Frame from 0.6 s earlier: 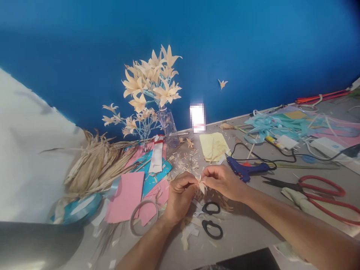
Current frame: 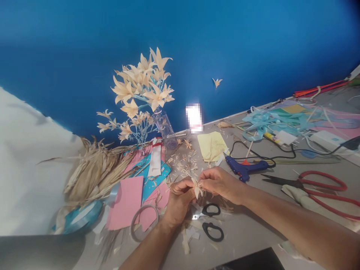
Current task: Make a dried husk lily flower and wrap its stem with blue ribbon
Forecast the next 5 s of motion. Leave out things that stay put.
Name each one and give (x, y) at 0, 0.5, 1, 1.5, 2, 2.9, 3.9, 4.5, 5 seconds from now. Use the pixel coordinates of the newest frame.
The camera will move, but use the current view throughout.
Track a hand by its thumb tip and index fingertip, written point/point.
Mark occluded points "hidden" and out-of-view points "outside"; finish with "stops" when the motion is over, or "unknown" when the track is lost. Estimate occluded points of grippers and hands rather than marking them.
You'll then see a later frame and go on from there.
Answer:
cream husk lily flower on a thin stem: (197, 188) (197, 182) (193, 179) (197, 180) (197, 178) (200, 182) (191, 177) (194, 178) (193, 181)
left hand: (200, 187)/(198, 193) (201, 184)/(200, 189) (197, 184)/(196, 186) (201, 183)/(205, 185) (203, 185)/(200, 178) (195, 183)/(197, 185) (193, 180)/(192, 186) (195, 180)/(193, 186) (199, 184)/(189, 188)
right hand: (200, 184)/(203, 189) (198, 180)/(201, 184) (199, 170)/(203, 180) (199, 175)/(206, 183) (199, 175)/(206, 182) (199, 175)/(207, 182) (197, 176)/(205, 184) (202, 178)/(200, 180) (204, 176)/(200, 175)

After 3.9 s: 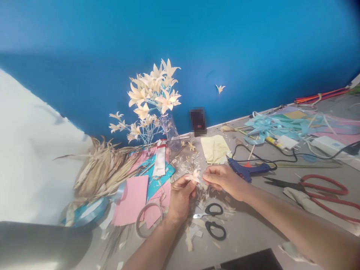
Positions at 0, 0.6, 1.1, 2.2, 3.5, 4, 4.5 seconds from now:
cream husk lily flower on a thin stem: (195, 177) (198, 178) (197, 181) (200, 174) (158, 173) (163, 178) (153, 182)
left hand: (197, 179)/(196, 186) (200, 180)/(197, 185) (203, 183)/(194, 187) (202, 182)/(202, 179) (165, 175)/(162, 184) (170, 180)/(164, 189) (161, 183)/(155, 191)
right hand: (201, 175)/(209, 184) (206, 178)/(203, 180) (208, 176)/(204, 176) (202, 181)/(203, 184) (258, 139)/(269, 160) (262, 170)/(268, 190) (237, 176)/(238, 187)

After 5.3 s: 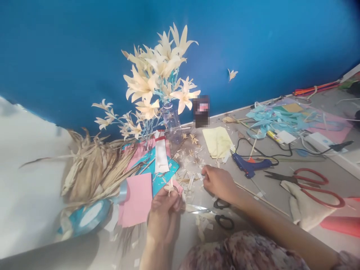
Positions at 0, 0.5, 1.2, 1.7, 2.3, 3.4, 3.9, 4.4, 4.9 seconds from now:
cream husk lily flower on a thin stem: (170, 188) (180, 180) (182, 182) (181, 182) (182, 183) (187, 181) (186, 183) (192, 185) (193, 182)
left hand: (177, 189)/(174, 197) (187, 186)/(186, 189) (188, 187)/(187, 194) (189, 188)/(186, 194) (192, 188)/(187, 191) (190, 188)/(194, 183) (193, 190)/(192, 192) (198, 191)/(197, 195) (195, 190)/(193, 190)
right hand: (209, 179)/(204, 176) (209, 191)/(208, 202) (210, 200)/(205, 207) (209, 201)/(205, 208) (209, 201)/(205, 207) (206, 200)/(205, 210) (205, 201)/(204, 214) (206, 199)/(203, 210) (208, 200)/(204, 210)

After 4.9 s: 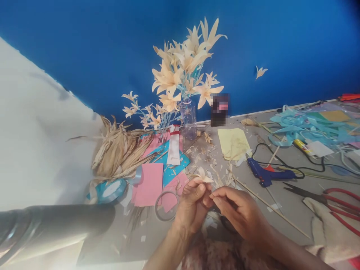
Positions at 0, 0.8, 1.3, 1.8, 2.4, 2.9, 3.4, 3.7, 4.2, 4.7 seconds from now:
left hand: (204, 185)/(202, 184) (203, 185)/(200, 186) (206, 187)/(201, 193) (203, 185)/(200, 192) (206, 184)/(202, 190) (206, 184)/(207, 188) (206, 188)/(205, 192) (207, 191)/(205, 196) (208, 189)/(206, 193) (209, 190)/(208, 192)
right hand: (216, 197)/(211, 206) (214, 199)/(212, 209) (217, 200)/(214, 210) (216, 199)/(213, 208) (218, 199)/(217, 210) (219, 202)/(221, 214) (219, 206)/(223, 217) (220, 206)/(225, 215) (217, 204)/(223, 215) (215, 201)/(219, 212)

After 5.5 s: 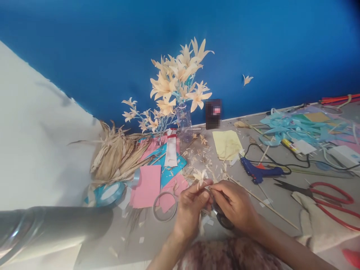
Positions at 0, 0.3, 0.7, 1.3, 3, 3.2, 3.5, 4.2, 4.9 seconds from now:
cream husk lily flower on a thin stem: (200, 177) (205, 181) (217, 197) (214, 197) (210, 177) (207, 177) (208, 182) (207, 179) (210, 158)
left hand: (210, 193)/(211, 183) (212, 192)/(211, 189) (226, 201)/(224, 208) (227, 205)/(223, 212) (221, 178)/(223, 182) unknown
right hand: (215, 190)/(210, 196) (219, 190)/(214, 194) (228, 199)/(222, 202) (233, 210)/(229, 216) (219, 176)/(218, 180) (221, 178)/(221, 182) (223, 178)/(221, 183) (221, 179)/(220, 184) (231, 166)/(231, 171)

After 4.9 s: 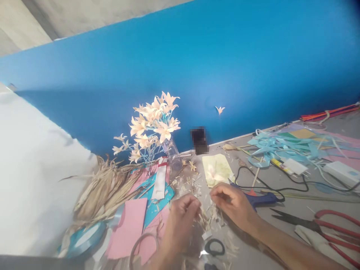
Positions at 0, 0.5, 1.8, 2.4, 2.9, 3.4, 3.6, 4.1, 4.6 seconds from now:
cream husk lily flower on a thin stem: (192, 186) (192, 169) (190, 163) (189, 207) (198, 207) (209, 209) (211, 215) (214, 221) (213, 214)
cream husk lily flower on a thin stem: hidden hidden (204, 164) (199, 189) (201, 188) (214, 190) (213, 193) (216, 200) (218, 194)
left hand: (195, 199)/(198, 210) (184, 191)/(187, 198) (200, 180)/(198, 183) (205, 201)/(208, 202) unknown
right hand: (214, 196)/(215, 201) (209, 213)/(208, 217) (211, 202)/(207, 198) (209, 203)/(208, 201) (209, 203)/(209, 202) (212, 203)/(211, 208) (211, 203)/(210, 207) (214, 206)/(211, 211) unknown

